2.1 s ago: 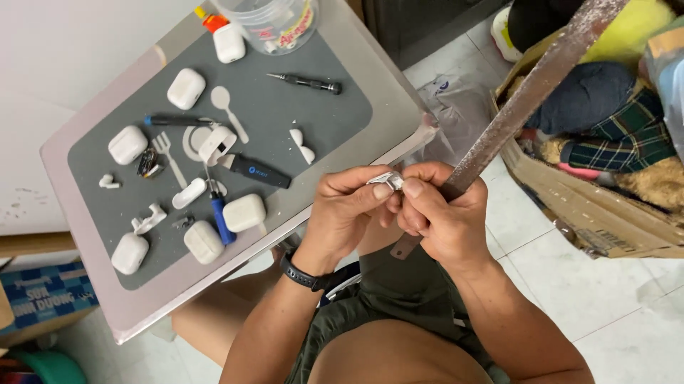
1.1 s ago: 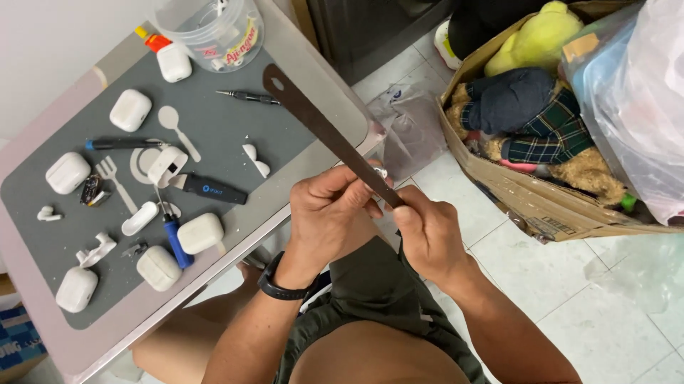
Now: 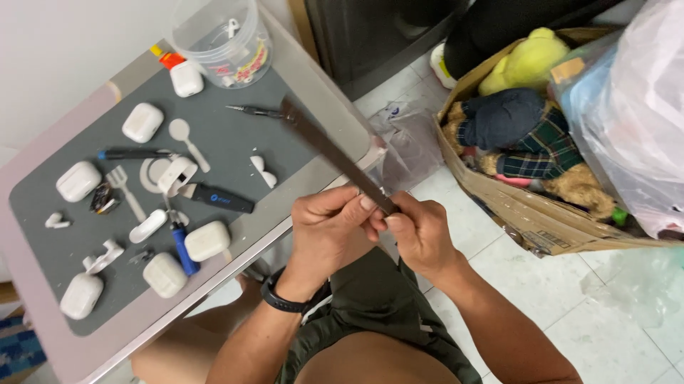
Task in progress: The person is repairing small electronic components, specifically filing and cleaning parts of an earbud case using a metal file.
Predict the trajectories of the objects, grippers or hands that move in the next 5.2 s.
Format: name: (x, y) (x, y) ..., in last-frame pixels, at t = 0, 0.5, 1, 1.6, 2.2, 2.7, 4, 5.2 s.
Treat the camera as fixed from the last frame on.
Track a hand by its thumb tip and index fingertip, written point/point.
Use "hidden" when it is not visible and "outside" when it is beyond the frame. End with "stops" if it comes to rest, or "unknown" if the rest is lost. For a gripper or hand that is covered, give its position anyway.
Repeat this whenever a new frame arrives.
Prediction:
long rusty metal file: (358, 178) (345, 143) (312, 157) (333, 168) (381, 172) (265, 139) (306, 140) (274, 149)
small silver hinge piece: (376, 194) (344, 188) (328, 192) (302, 161) (247, 150) (266, 177) (259, 170) (265, 181)
left hand: (373, 197)/(380, 198) (350, 196)/(356, 199) (338, 200)/(341, 196) (307, 166)/(316, 171) (254, 163)/(266, 160) (270, 186)/(271, 176) (266, 175)/(265, 164) (271, 183)/(275, 179)
right hand: (390, 208)/(377, 222) (388, 198)/(366, 247) (373, 201)/(365, 234) (369, 223)/(359, 255) (374, 236)/(364, 251) (315, 193)/(308, 218) (332, 198)/(316, 227) (299, 187)/(306, 226)

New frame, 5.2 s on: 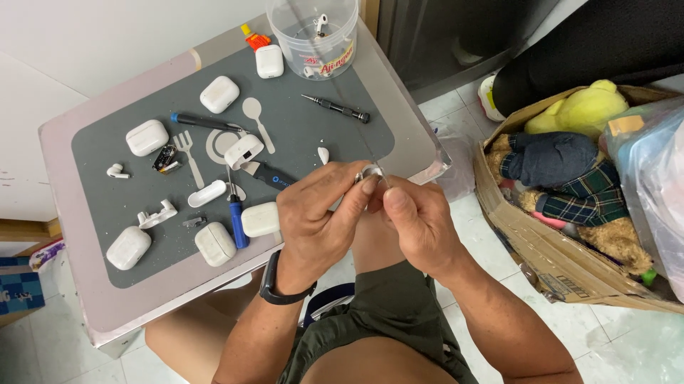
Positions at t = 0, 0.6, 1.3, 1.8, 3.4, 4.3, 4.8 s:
long rusty metal file: (369, 144) (411, 154) (346, 134) (506, 116) (594, 176) (361, 136) (363, 136)
small silver hinge piece: (370, 172) (362, 163) (353, 173) (357, 176) (318, 294) (244, 241) (250, 241)
left hand: (375, 175)/(380, 172) (364, 171)/(366, 157) (360, 181)/(367, 187) (358, 187)/(366, 182) (330, 294)/(323, 314) (242, 250)/(253, 235) (251, 247)/(256, 234)
right hand: (390, 184)/(379, 223) (424, 217)/(403, 229) (381, 194)/(375, 223) (417, 196)/(403, 181) (523, 143)/(521, 174) (358, 153)/(351, 144) (264, 235)/(262, 240)

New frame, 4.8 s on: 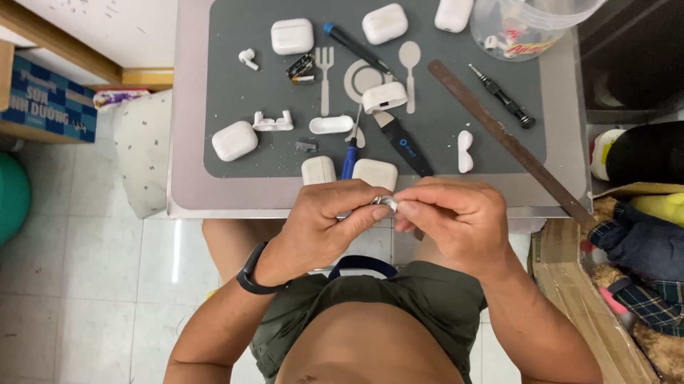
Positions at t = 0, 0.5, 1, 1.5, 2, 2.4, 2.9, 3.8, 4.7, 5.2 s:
small silver hinge piece: (386, 202) (367, 205) (260, 171) (262, 155) (271, 159) (320, 155) (377, 159) (402, 175) (414, 187) (416, 194)
white earbud case lid insert: (465, 151) (465, 151) (465, 151) (465, 151) (465, 151) (465, 151) (468, 141) (407, 182) (415, 193) (415, 200)
left hand: (385, 208)/(398, 198) (351, 206)/(362, 193) (260, 173)/(260, 174) (262, 161)/(262, 159) (269, 160)/(266, 159) (331, 166)/(334, 159) (379, 170)/(385, 154) (399, 192)/(411, 172) (423, 209)/(427, 187) (426, 212)/(429, 196)
right hand: (403, 203)/(398, 207) (404, 175)/(405, 190) (422, 131)/(415, 124) (524, 130)/(524, 171) (479, 347)/(477, 341) (515, 256)/(525, 228) (473, 150)/(474, 148) (413, 179)/(417, 176) (429, 191)/(417, 185) (442, 201)/(425, 198)

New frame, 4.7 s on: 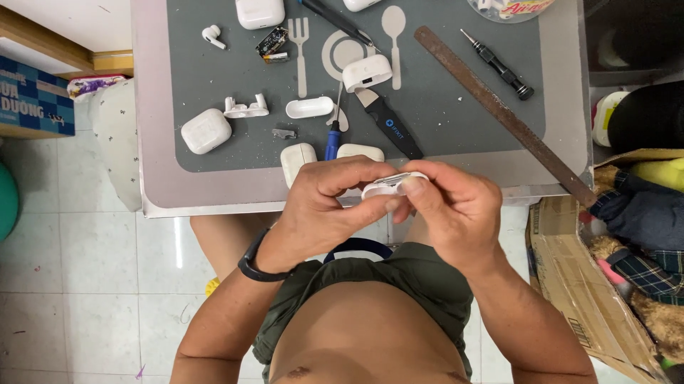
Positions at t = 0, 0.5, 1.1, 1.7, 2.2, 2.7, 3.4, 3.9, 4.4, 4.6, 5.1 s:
small silver hinge piece: (391, 179) (395, 185) (403, 187) (405, 196) (404, 188) (398, 203) (393, 176) (389, 186) (395, 188) (392, 169) (400, 184)
white earbud case lid insert: (392, 187) (392, 194) (399, 199) (405, 201) (407, 196) (400, 205) (402, 187) (404, 193) (412, 197) (394, 187) (400, 198)
left hand: (403, 202)/(406, 178) (406, 205)/(409, 188) (410, 206)/(415, 188) (409, 210)/(414, 191) (405, 211)/(408, 182) (403, 216)/(406, 202) (391, 184)/(397, 173) (390, 207)/(389, 179) (388, 198)/(395, 184) (381, 171)/(389, 168) (386, 184)/(396, 181)
right hand: (410, 181)/(397, 173) (423, 191)/(407, 188) (427, 189)/(412, 186) (436, 196)/(422, 189) (437, 190)/(420, 179) (424, 193)/(410, 187) (416, 177)/(401, 165) (408, 181)/(414, 174) (411, 183)/(414, 175) (404, 181)/(404, 172) (416, 187)/(411, 173)

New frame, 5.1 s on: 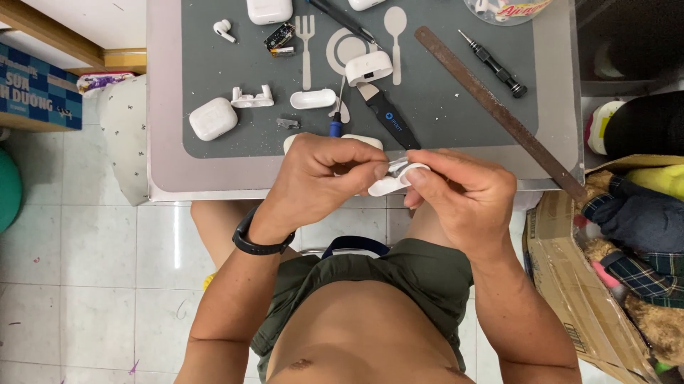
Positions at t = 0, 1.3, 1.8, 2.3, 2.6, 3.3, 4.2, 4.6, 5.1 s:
small silver hinge piece: (397, 165) (406, 170) (409, 170) (412, 168) (416, 173) (405, 157) (391, 168) hidden hidden
white earbud case lid insert: (397, 180) (415, 183) (413, 188) (407, 211) (421, 205) (410, 170) (397, 158) (397, 161) (400, 165)
left hand: (384, 165)/(393, 162) (405, 181)/(408, 164) (401, 165)/(413, 159) (402, 165)/(412, 150) (407, 170)/(418, 156) (403, 166)/(406, 157) (385, 152)/(393, 138) (387, 154)/(392, 140) (391, 159)/(396, 144)
right hand: (412, 171)/(408, 157) (429, 179)/(418, 165) (429, 191)/(430, 172) (431, 214)/(439, 201) (445, 206)/(450, 192) (421, 161)/(413, 162) (408, 149)/(403, 155) (409, 153)/(404, 158) (412, 158)/(408, 161)

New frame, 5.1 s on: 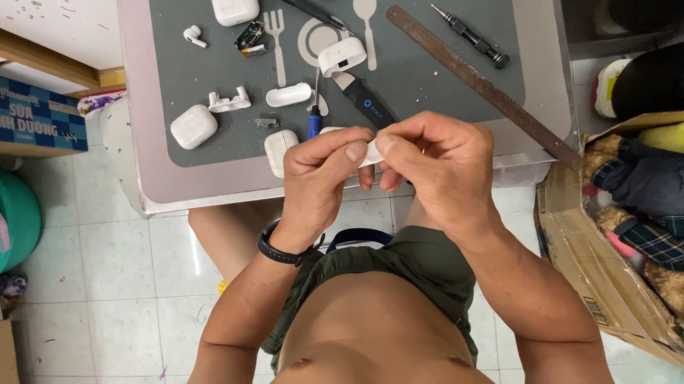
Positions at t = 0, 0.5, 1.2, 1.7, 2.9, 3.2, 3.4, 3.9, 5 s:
small silver hinge piece: hidden hidden (372, 162) (369, 163) (375, 178) (386, 181) (392, 183) (394, 180) (376, 145)
white earbud case lid insert: (372, 153) (369, 151) (373, 171) (370, 175) (376, 188) (386, 190) (392, 190) (395, 189) (422, 168)
left hand: (363, 147)/(367, 132) (359, 143)/(363, 127) (378, 180)/(375, 151) (377, 187)/(374, 156) (389, 193)/(387, 165) (393, 195)/(392, 168) (397, 197)/(398, 167) (400, 199)/(399, 162) (358, 144)/(380, 145)
right hand: (383, 144)/(378, 148) (382, 142)/(375, 147) (393, 160)/(391, 160) (392, 158)/(386, 160) (405, 167)/(398, 168) (415, 172)/(415, 170) (420, 170)/(423, 168) (425, 167)/(425, 166) (446, 158)/(439, 145)

